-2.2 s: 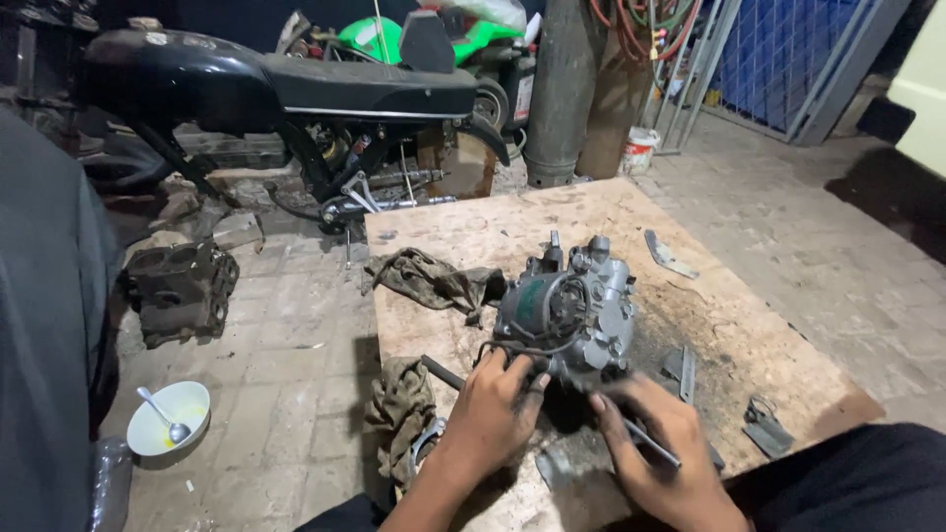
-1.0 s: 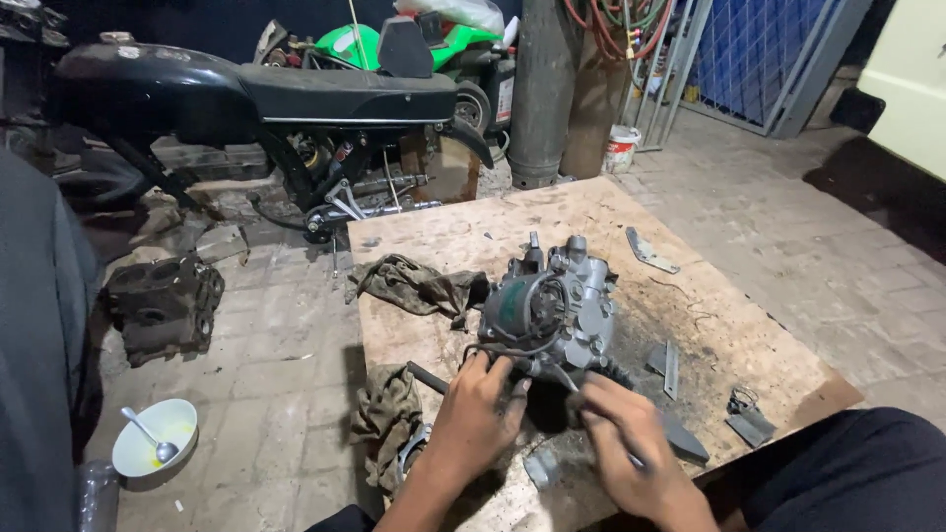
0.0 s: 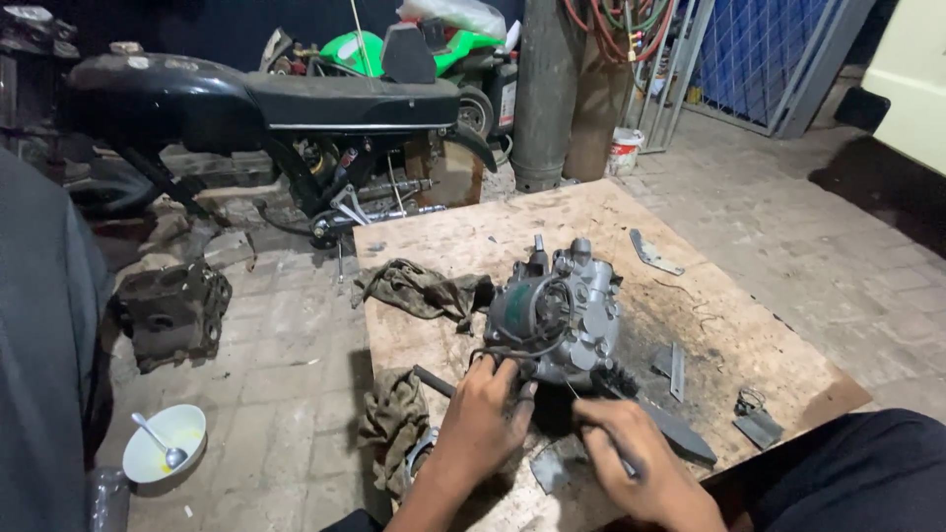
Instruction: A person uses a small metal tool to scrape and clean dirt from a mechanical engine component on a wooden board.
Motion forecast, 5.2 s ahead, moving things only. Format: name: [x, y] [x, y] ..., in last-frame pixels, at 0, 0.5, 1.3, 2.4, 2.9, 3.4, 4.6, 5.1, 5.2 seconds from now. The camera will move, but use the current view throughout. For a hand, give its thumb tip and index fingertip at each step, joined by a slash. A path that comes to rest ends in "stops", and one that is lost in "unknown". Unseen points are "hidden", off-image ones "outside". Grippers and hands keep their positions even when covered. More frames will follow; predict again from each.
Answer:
thin metal scraping tool: [603, 432] [623, 448] [667, 406] [633, 418] [624, 421] [628, 420] [641, 419] [650, 409] [663, 414]
right hand: [597, 439]/[578, 412] [603, 458]/[591, 463] [661, 407]/[644, 393] [624, 421]/[607, 404] [612, 417]/[595, 421] [610, 418]/[601, 399] [634, 417]/[611, 401] [642, 405]/[628, 386] [657, 412]/[630, 399]

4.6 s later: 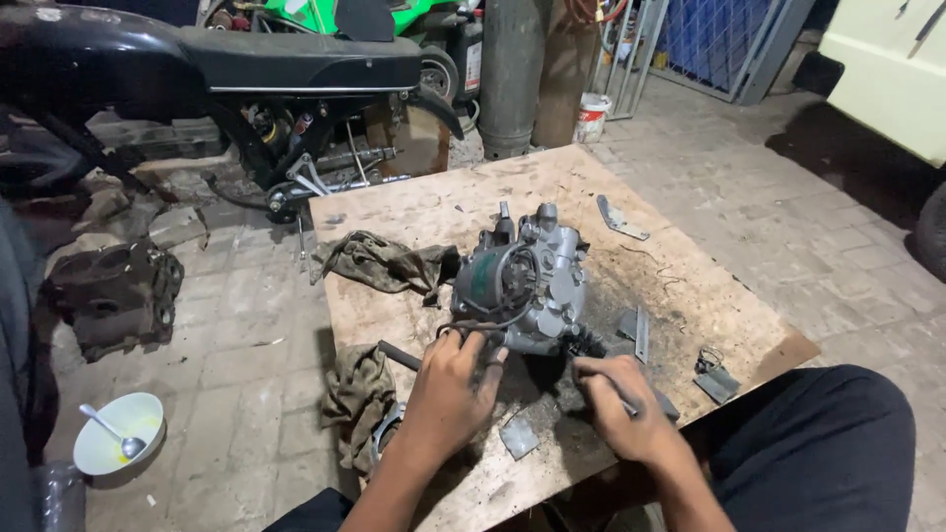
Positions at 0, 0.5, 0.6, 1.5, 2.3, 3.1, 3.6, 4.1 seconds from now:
thin metal scraping tool: [606, 383] [615, 372] [626, 377] [623, 381] [632, 370] [614, 371] [640, 381] [627, 366]
right hand: [599, 381]/[577, 367] [607, 369]/[593, 352] [621, 376]/[595, 364] [613, 386]/[614, 414] [619, 365]/[616, 396] [609, 372]/[587, 367] [629, 381]/[629, 412] [623, 363]/[600, 358]

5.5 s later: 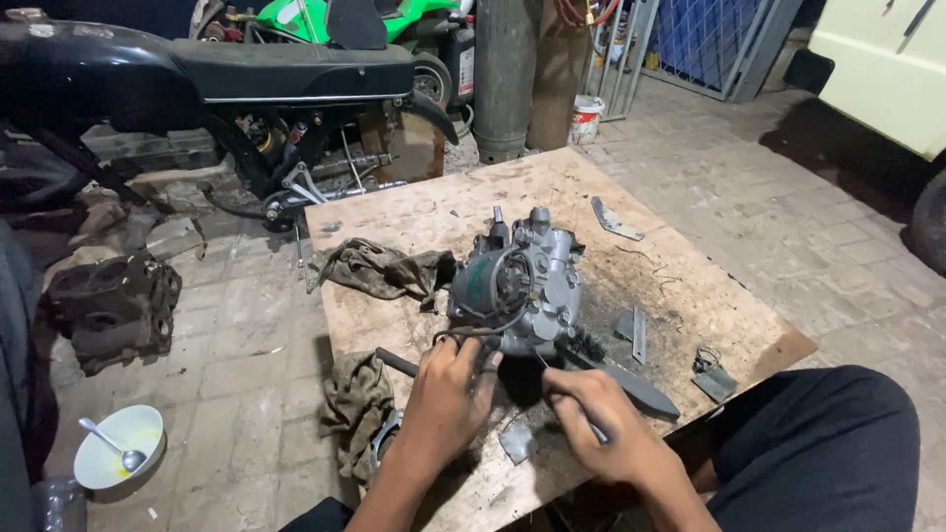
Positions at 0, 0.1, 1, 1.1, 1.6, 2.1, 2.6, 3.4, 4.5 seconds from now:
thin metal scraping tool: [573, 402] [575, 412] [545, 409] [538, 410] [559, 406] [577, 405] [598, 412] [606, 390] [619, 383]
right hand: [561, 405]/[550, 373] [566, 417]/[552, 396] [534, 409]/[517, 382] [527, 423]/[516, 410] [544, 417]/[524, 389] [557, 410]/[536, 417] [588, 421]/[562, 412] [586, 396]/[579, 424] [593, 389]/[579, 410]

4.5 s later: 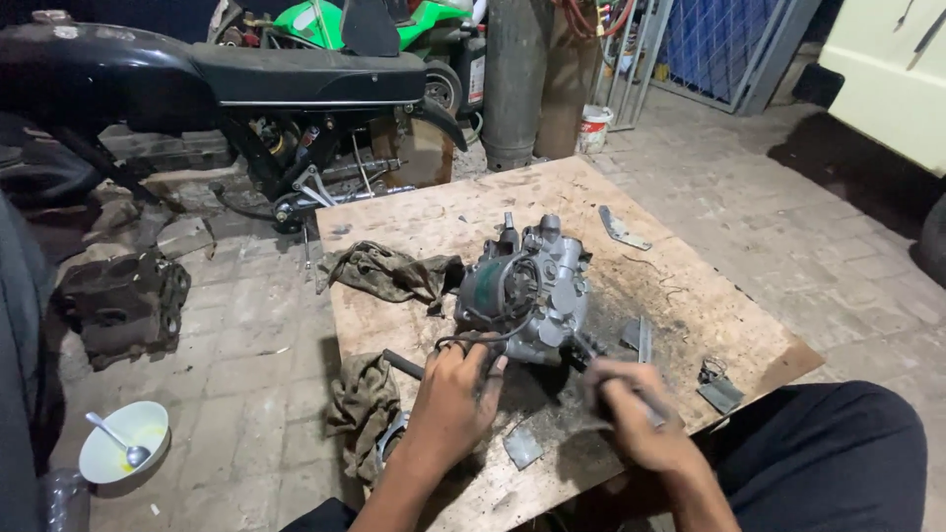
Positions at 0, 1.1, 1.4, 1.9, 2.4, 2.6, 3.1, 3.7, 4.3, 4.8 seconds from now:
thin metal scraping tool: [628, 387] [620, 400] [615, 386] [632, 368] [606, 388] [610, 389] [611, 385] [625, 386] [636, 383] [617, 394]
right hand: [602, 393]/[588, 414] [604, 407]/[582, 430] [610, 366]/[570, 406] [621, 342]/[584, 328] [572, 364]/[568, 342] [571, 364]/[566, 335] [574, 361]/[569, 339] [578, 358]/[569, 362] [605, 359]/[581, 352] [606, 361]/[580, 354]

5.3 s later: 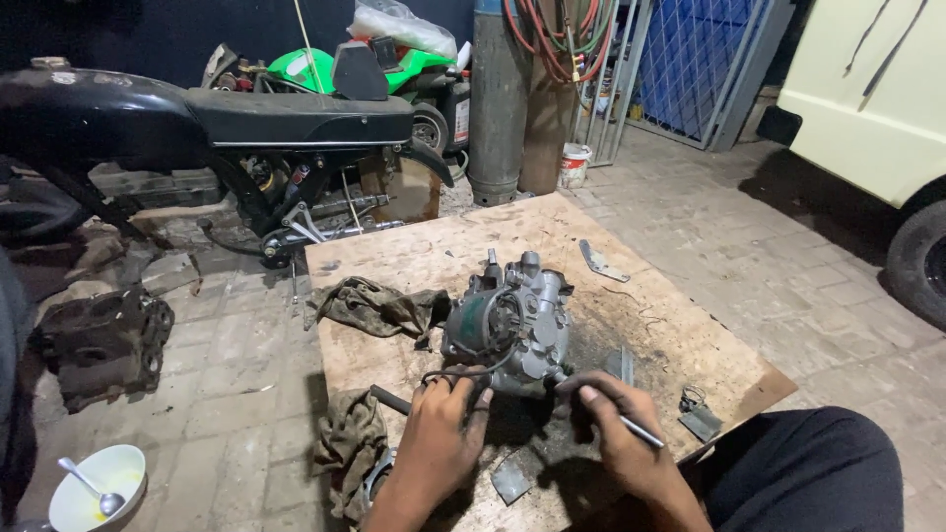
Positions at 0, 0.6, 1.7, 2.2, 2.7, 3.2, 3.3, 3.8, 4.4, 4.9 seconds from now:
thin metal scraping tool: [613, 415] [611, 401] [610, 405] [618, 407] [618, 420] [610, 418] [622, 412] [602, 429] [623, 417] [639, 414]
right hand: [585, 392]/[558, 393] [581, 383]/[579, 400] [577, 386]/[567, 393] [580, 391]/[569, 399] [578, 411]/[580, 430] [573, 405]/[585, 434] [585, 392]/[578, 403] [563, 417]/[556, 425] [606, 401]/[579, 418] [626, 399]/[599, 421]

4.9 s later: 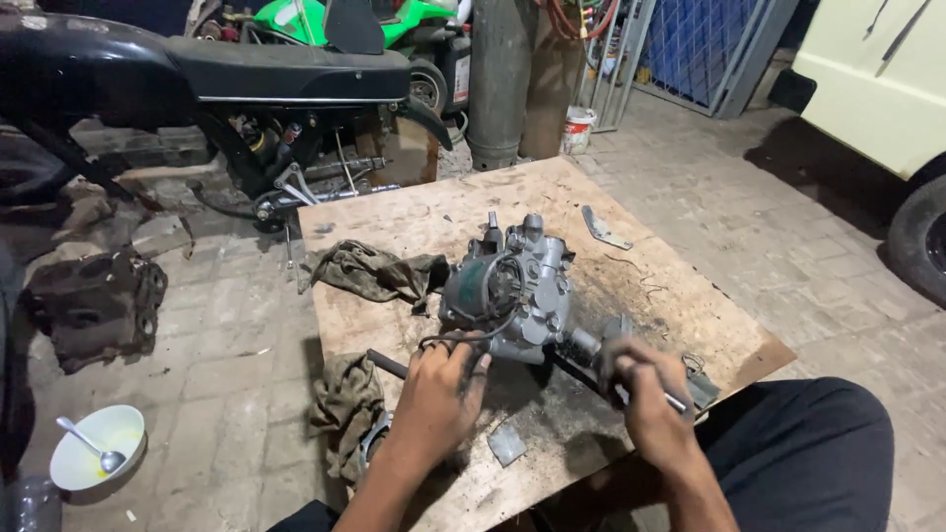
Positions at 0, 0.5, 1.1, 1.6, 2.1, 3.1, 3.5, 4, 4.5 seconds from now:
thin metal scraping tool: [639, 377] [630, 382] [619, 377] [638, 342] [658, 329] [640, 331] [641, 325] [659, 327] [636, 358]
left hand: [481, 367]/[479, 359] [479, 367]/[476, 355] [482, 371]/[480, 355] [486, 369]/[486, 352] [489, 371]/[485, 353] [494, 375]/[491, 355] [499, 374]/[491, 356] [501, 376]/[491, 351] [507, 380]/[490, 350]
right hand: [626, 362]/[597, 383] [615, 369]/[592, 397] [599, 367]/[575, 380] [628, 337]/[615, 332] [633, 323]/[618, 319] [609, 333]/[600, 328] [612, 325]/[606, 340] [649, 314]/[638, 303] [614, 340]/[610, 326]

